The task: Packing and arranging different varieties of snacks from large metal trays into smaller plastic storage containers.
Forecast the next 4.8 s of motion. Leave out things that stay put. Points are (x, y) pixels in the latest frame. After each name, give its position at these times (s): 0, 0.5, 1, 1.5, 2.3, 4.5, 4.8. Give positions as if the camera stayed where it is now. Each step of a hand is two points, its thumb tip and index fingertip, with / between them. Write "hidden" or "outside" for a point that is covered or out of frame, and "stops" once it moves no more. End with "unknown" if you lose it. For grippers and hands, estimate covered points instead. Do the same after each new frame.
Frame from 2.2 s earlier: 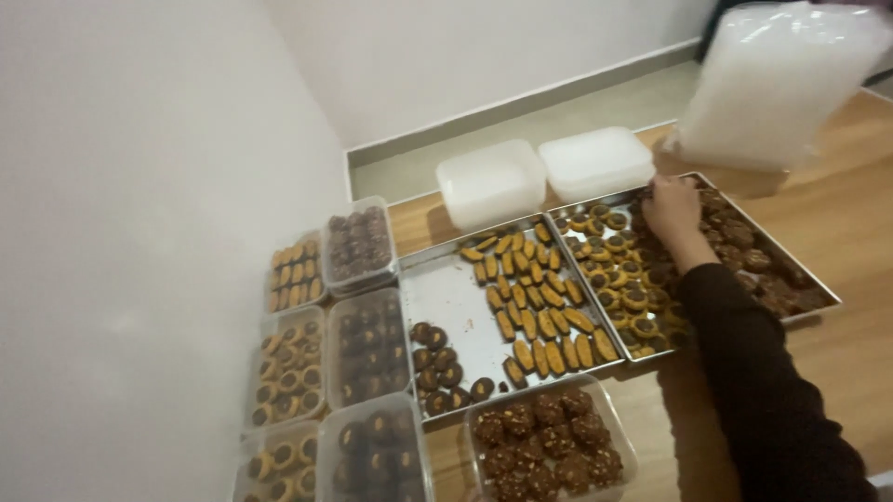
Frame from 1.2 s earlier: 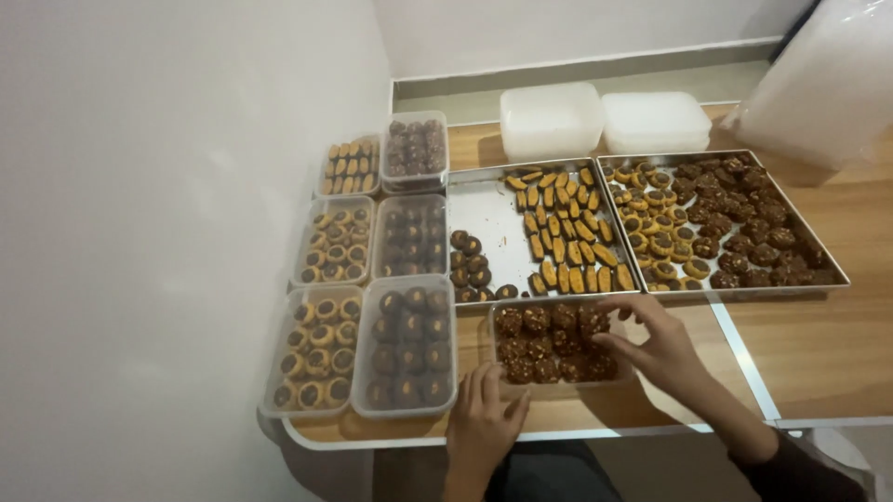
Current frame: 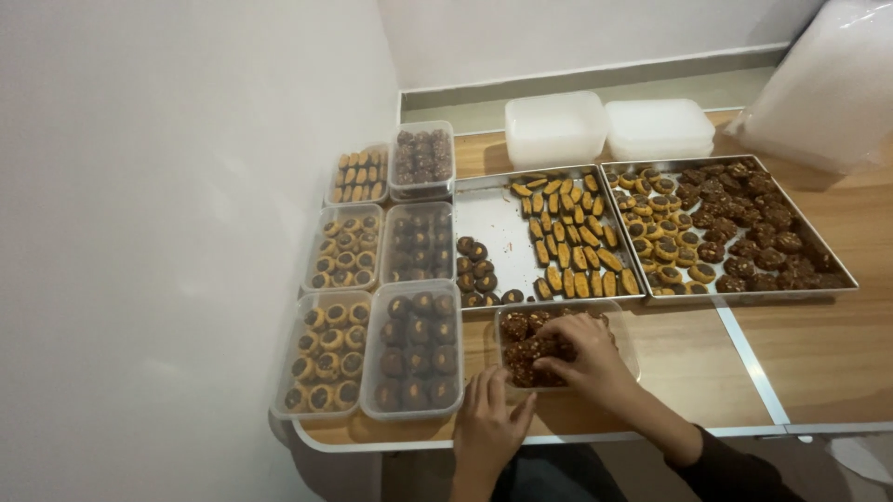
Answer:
nut-topped chocolate cookie: (547, 349) (531, 349) (526, 350) (523, 349) stops
right hand: (537, 366)/(539, 342) (518, 365)/(527, 352) (521, 361)/(521, 351) (523, 357)/(521, 348) (551, 347)/(546, 338) (696, 171)/(709, 181) (705, 161)/(713, 160)

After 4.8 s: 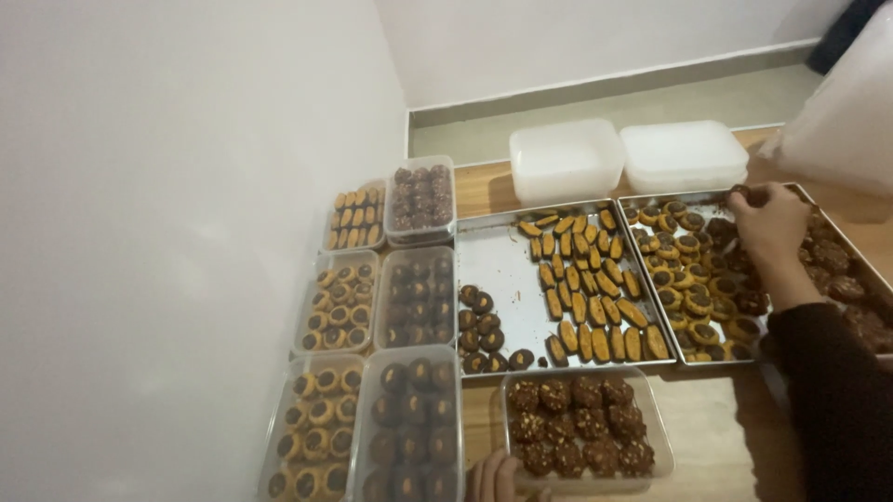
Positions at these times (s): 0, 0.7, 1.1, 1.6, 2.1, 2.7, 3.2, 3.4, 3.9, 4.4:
nut-topped chocolate cookie: (751, 197) (750, 318) (671, 379) (579, 413) (568, 409) (555, 416) stops
right hand: (734, 195)/(742, 193) (771, 324)/(742, 302) (689, 394)/(679, 373) (576, 428)/(573, 401) (566, 425)/(557, 404) (551, 425)/(555, 403) (552, 434)/(557, 413) stops

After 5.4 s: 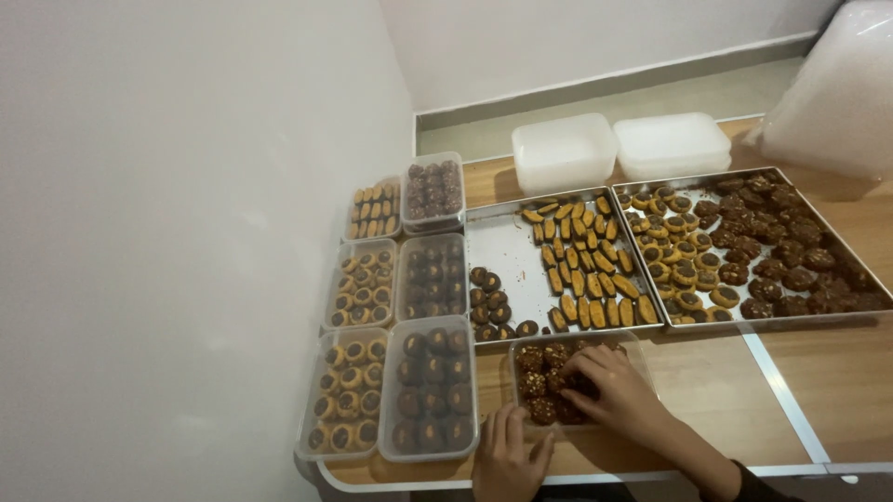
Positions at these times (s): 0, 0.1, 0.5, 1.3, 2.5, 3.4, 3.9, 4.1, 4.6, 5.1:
nut-topped chocolate cookie: hidden hidden hidden hidden (782, 219) (769, 225) (613, 360) (596, 373) (574, 393) (537, 410)
right hand: (564, 394)/(565, 377) (564, 394)/(564, 377) (567, 394)/(565, 377) (757, 353)/(755, 345) (760, 223)/(776, 224) (749, 232)/(759, 219) (626, 378)/(613, 348) (610, 386)/(597, 364) (582, 404)/(573, 381) (546, 419)/(536, 400)

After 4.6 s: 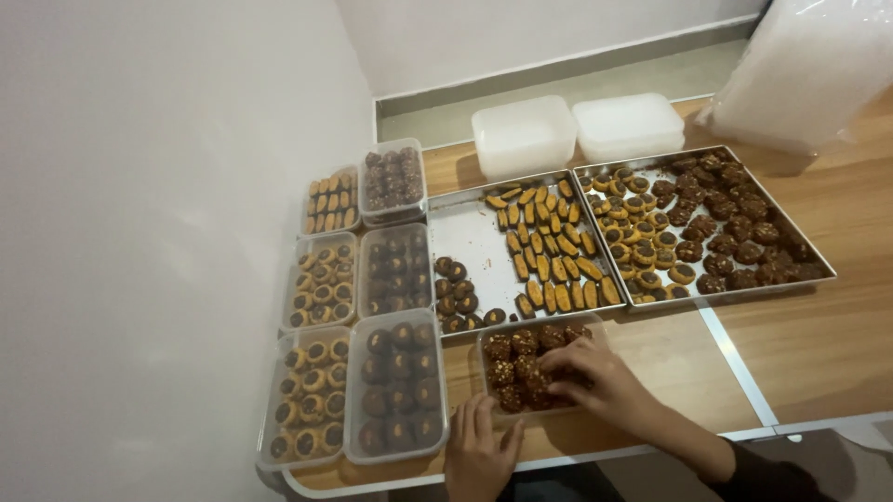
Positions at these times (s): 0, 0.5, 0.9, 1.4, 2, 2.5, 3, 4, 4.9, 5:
nut-topped chocolate cookie: (543, 379) (506, 399) (504, 400) (503, 402) stops
right hand: (551, 390)/(542, 368) (516, 408)/(506, 390) (510, 410)/(503, 392) (512, 408)/(507, 396) (514, 408)/(504, 395) (521, 402)/(513, 391) (719, 280)/(717, 270) (710, 204)/(720, 194) (683, 185)/(680, 187) (674, 187)/(676, 184)

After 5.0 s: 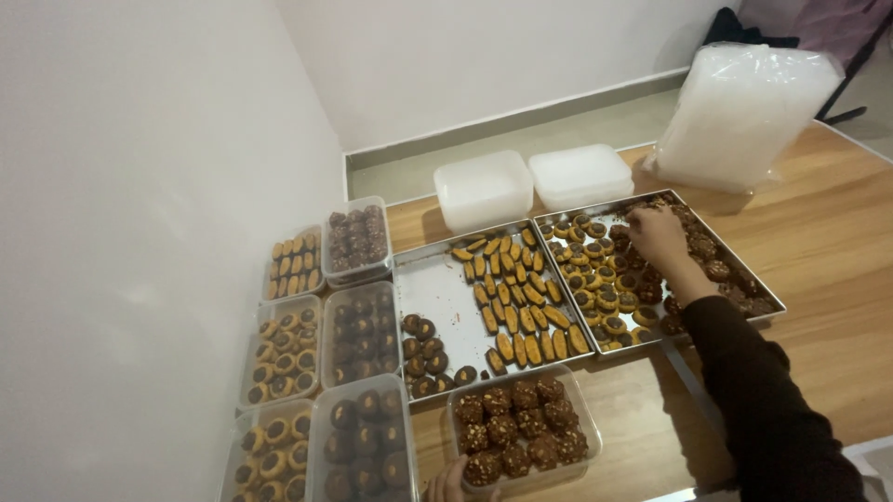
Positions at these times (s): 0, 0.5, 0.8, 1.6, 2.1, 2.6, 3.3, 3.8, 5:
nut-topped chocolate cookie: hidden hidden (623, 222) (645, 208) (546, 373) (524, 422) (510, 445) stops
right hand: (626, 227)/(627, 224) (618, 232)/(633, 233) (615, 235)/(634, 235) (631, 217)/(640, 209) (563, 377)/(552, 367) (531, 428)/(525, 417) (516, 440)/(508, 434) (517, 454)/(510, 438) (530, 415)/(525, 399)

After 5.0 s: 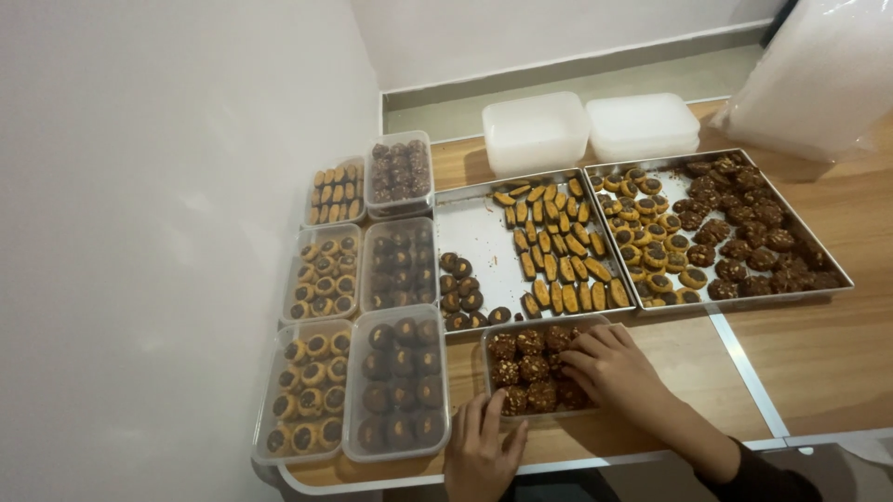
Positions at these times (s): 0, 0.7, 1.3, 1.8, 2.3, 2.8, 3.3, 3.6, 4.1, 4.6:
nut-topped chocolate cookie: hidden hidden hidden hidden (788, 251) (780, 252) (777, 251) (793, 241) (597, 357) (565, 365)
right hand: (564, 369)/(561, 354) (557, 352)/(552, 334) (585, 372)/(560, 360) (761, 244)/(757, 230) (762, 258)/(778, 244) (747, 263)/(770, 242) (750, 262)/(769, 241) (759, 247)/(775, 231) (609, 377)/(587, 346) (577, 379)/(550, 359)

